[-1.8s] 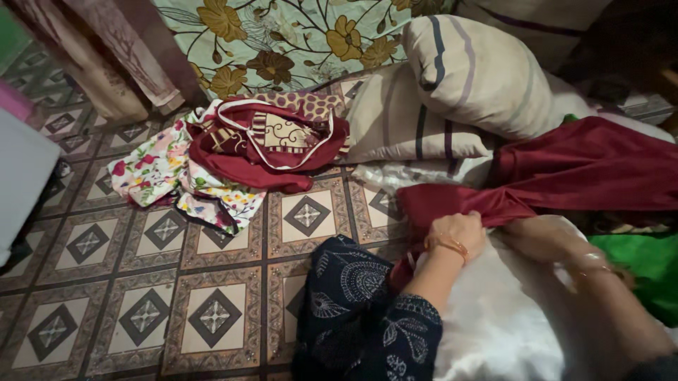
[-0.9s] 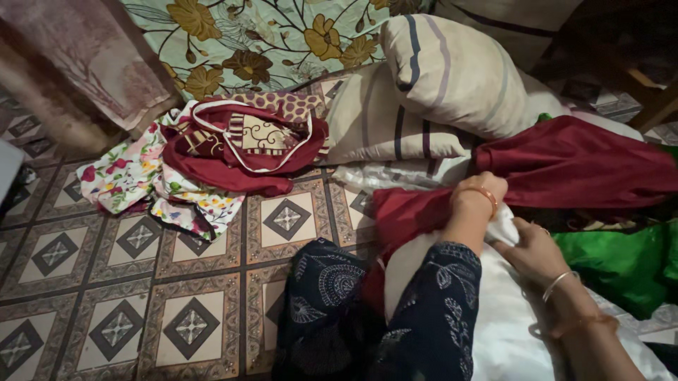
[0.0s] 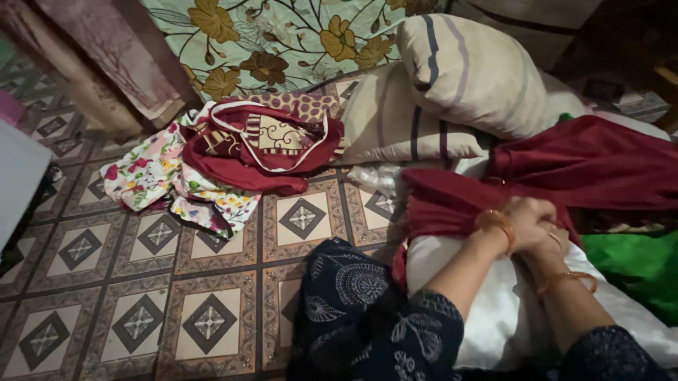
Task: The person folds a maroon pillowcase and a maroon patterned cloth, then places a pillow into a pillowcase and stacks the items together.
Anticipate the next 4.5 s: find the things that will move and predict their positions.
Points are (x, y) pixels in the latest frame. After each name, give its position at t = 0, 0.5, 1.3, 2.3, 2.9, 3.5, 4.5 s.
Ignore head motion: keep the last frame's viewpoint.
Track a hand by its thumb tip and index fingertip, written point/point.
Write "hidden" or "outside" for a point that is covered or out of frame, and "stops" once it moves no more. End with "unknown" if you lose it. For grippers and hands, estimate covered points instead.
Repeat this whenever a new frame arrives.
maroon pillowcase: (477, 201) (486, 206) (488, 206) (491, 196) (500, 210) (481, 206) (492, 196)
white satin pillow: (509, 302) (516, 306) (520, 299) (531, 291) (528, 292) (527, 290) (536, 284)
left hand: (550, 226)/(553, 219) (520, 237)/(527, 223) (526, 233)/(529, 214) (499, 217)/(480, 218) (497, 250)/(479, 244) (445, 238)/(437, 227) (466, 219)/(459, 218)
right hand: (512, 218)/(521, 215) (524, 244)/(531, 250) (490, 233)/(512, 225) (462, 253)/(477, 226) (464, 216)/(479, 204) (461, 258)/(475, 246) (486, 226)/(495, 225)

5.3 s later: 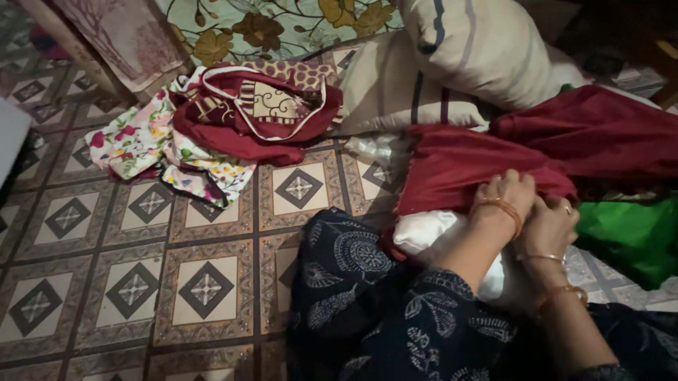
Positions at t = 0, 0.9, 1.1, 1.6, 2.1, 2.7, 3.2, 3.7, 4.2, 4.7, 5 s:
maroon pillowcase: (482, 169) (478, 179) (473, 174) (473, 179) (474, 179) (486, 174) (501, 183) (489, 177) (496, 177) (493, 178) (497, 168)
white satin pillow: (482, 254) (466, 247) (461, 242) (461, 246) (453, 240) (503, 253) (514, 273) (517, 264) (509, 259) (516, 261) (518, 247)
left hand: (524, 203)/(522, 184) (586, 202)/(580, 190) (583, 202)/(583, 188) (572, 222)/(577, 204) (597, 252)/(590, 249) (538, 198)/(551, 172) (533, 211)/(533, 196) (532, 206)/(531, 199) (482, 210)/(478, 198) (513, 195)/(500, 198) (541, 193)/(523, 189)
right hand: (520, 213)/(528, 200) (536, 218)/(544, 216) (539, 220)/(543, 218) (540, 218)/(557, 214) (494, 227)/(508, 213) (532, 201)/(543, 192) (510, 237)/(510, 218) (483, 214)/(472, 213) (481, 213)/(485, 203) (476, 266)/(475, 242) (507, 223)/(511, 223)

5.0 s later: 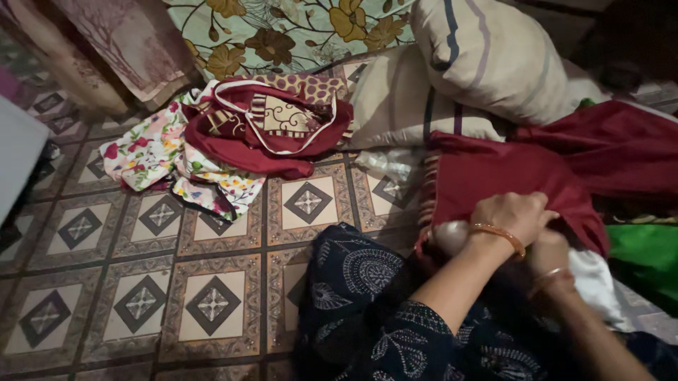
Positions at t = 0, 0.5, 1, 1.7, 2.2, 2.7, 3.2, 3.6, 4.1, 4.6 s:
maroon pillowcase: (509, 185) (509, 173) (510, 162) (512, 155) (504, 190) (501, 188) (500, 188) (503, 179) (501, 191) (502, 201)
white satin pillow: (530, 265) (524, 232) (514, 205) (510, 190) (511, 171) (515, 181) (518, 193) (525, 202) (529, 234) (509, 250)
left hand: (556, 213)/(537, 208) (528, 217)/(551, 183) (518, 188)/(536, 172) (548, 177)/(565, 132) (517, 162)/(527, 132) (520, 167)/(532, 144) (527, 170)/(558, 137) (532, 185)/(545, 168) (560, 221)/(578, 214) (531, 245)/(566, 244)
right hand: (518, 239)/(523, 240) (536, 197)/(546, 203) (531, 213)/(540, 199) (585, 189)/(604, 165) (510, 216)/(518, 204) (486, 263)/(491, 233) (503, 263)/(493, 248) (574, 254)/(576, 241) (581, 279)/(576, 265) (595, 295)/(593, 260)

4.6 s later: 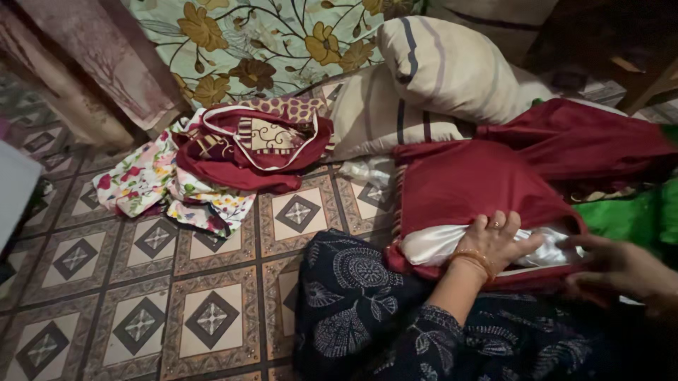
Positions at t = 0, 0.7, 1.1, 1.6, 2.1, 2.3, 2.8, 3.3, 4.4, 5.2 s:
maroon pillowcase: (482, 201) (471, 199) (481, 207) (469, 197) (475, 217) (474, 213) (478, 214) (476, 209) (462, 217) (463, 212)
white satin pillow: (493, 246) (430, 247) (433, 251) (418, 227) (474, 256) (481, 251) (546, 265) (546, 257) hidden hidden
left hand: (512, 239)/(543, 235) (518, 248)/(509, 245) (496, 238)/(492, 241) (474, 196)/(473, 195) (488, 277)/(473, 263) (458, 268)/(456, 257) (452, 261)/(439, 247) (431, 232)/(422, 223) (529, 255)/(533, 236) (526, 263)/(523, 251)
right hand: (577, 282)/(572, 249) (516, 225)/(498, 209) (533, 229)/(530, 211) (525, 209)/(517, 193) (562, 267)/(555, 259) (574, 270)/(573, 259) (480, 236)/(482, 234) (473, 222)/(473, 214) (536, 273)/(535, 264) (544, 241)/(538, 235)

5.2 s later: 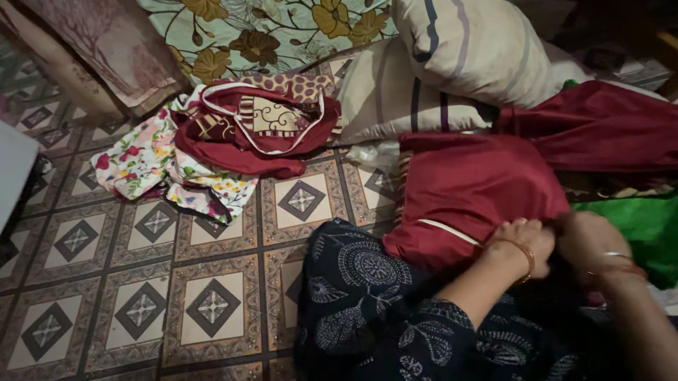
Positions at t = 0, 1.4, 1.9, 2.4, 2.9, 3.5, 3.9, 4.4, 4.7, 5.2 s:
maroon pillowcase: (477, 201) (500, 233) (500, 238) (501, 240) (511, 239) (512, 233) (508, 233) (505, 233) (508, 228) (502, 230)
white satin pillow: hidden hidden hidden hidden (584, 309) (488, 263) (587, 294) hidden hidden hidden
left hand: (541, 257)/(538, 244) (509, 196)/(511, 170) (507, 201)/(507, 171) (506, 206)/(506, 176) (499, 211)/(502, 185) (506, 223)/(501, 194) (518, 224)/(509, 210) (484, 243)/(483, 239) (533, 250)/(527, 238) (536, 263)/(533, 254)
right hand: (562, 234)/(556, 227) (502, 211)/(520, 180) (501, 210)/(520, 177) (501, 214)/(517, 182) (472, 273)/(475, 249) (490, 264)/(478, 248) (501, 245)/(504, 242) (515, 258)/(520, 255) (537, 239)/(543, 244) (551, 252)/(555, 260)

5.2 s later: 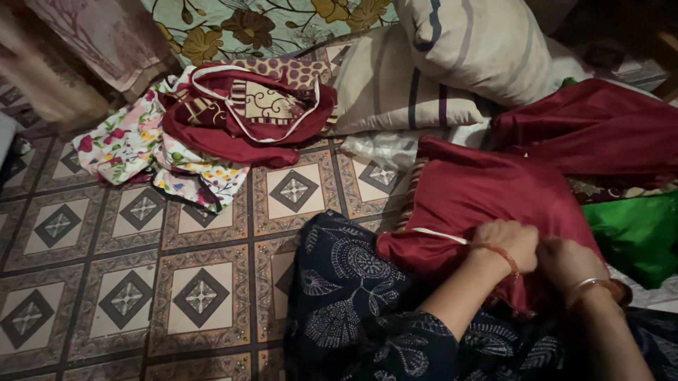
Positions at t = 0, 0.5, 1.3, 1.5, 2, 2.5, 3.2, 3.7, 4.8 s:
maroon pillowcase: (493, 220) (482, 204) (486, 206) (487, 206) (482, 215) (482, 214) (472, 208) (486, 184) (453, 207)
left hand: (525, 253)/(523, 245) (522, 214)/(515, 202) (532, 225)/(528, 219) (531, 221)/(527, 217) (538, 221)/(532, 214) (558, 260)/(543, 232) (557, 268)/(552, 238) (595, 190)/(571, 187) (454, 182)/(434, 151)
right hand: (539, 243)/(542, 250) (530, 224)/(537, 217) (535, 222)/(540, 217) (538, 228)/(552, 220) (544, 236)/(556, 237) (555, 222)/(565, 234) (528, 209)/(552, 199) (548, 129)/(564, 143) (450, 188)/(463, 157)

